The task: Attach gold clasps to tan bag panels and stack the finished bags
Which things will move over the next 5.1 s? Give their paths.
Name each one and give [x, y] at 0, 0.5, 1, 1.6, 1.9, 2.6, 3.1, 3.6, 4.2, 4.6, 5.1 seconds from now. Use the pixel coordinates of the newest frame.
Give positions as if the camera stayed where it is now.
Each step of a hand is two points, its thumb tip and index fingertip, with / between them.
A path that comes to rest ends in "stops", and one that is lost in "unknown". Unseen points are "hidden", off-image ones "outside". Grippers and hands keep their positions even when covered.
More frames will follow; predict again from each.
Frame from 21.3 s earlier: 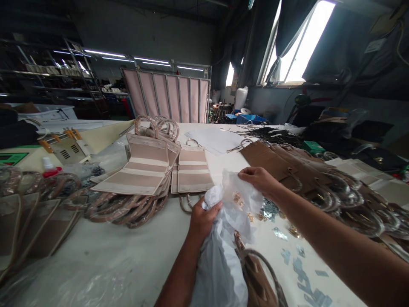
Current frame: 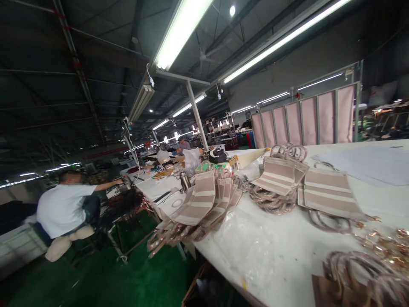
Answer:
tan bag panel with handle: [345, 296] [345, 296] [345, 296] [345, 296] [345, 296] [345, 296] outside outside outside outside outside

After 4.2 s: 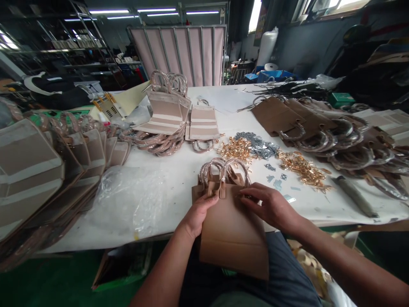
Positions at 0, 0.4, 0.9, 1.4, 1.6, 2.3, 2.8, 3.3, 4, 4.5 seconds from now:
gold clasp: [242, 195] [237, 196] [239, 196] [239, 196] [238, 196] [243, 194] [243, 196] [240, 197] [236, 196] [234, 194]
right hand: [243, 199]/[236, 196] [238, 199]/[234, 198] [241, 198]/[235, 194] [241, 199]/[241, 202] [241, 200]/[241, 203] [244, 198]/[246, 199] [246, 201]/[244, 199] [244, 201]/[241, 199] [237, 198]/[239, 201] [235, 197]/[235, 197]

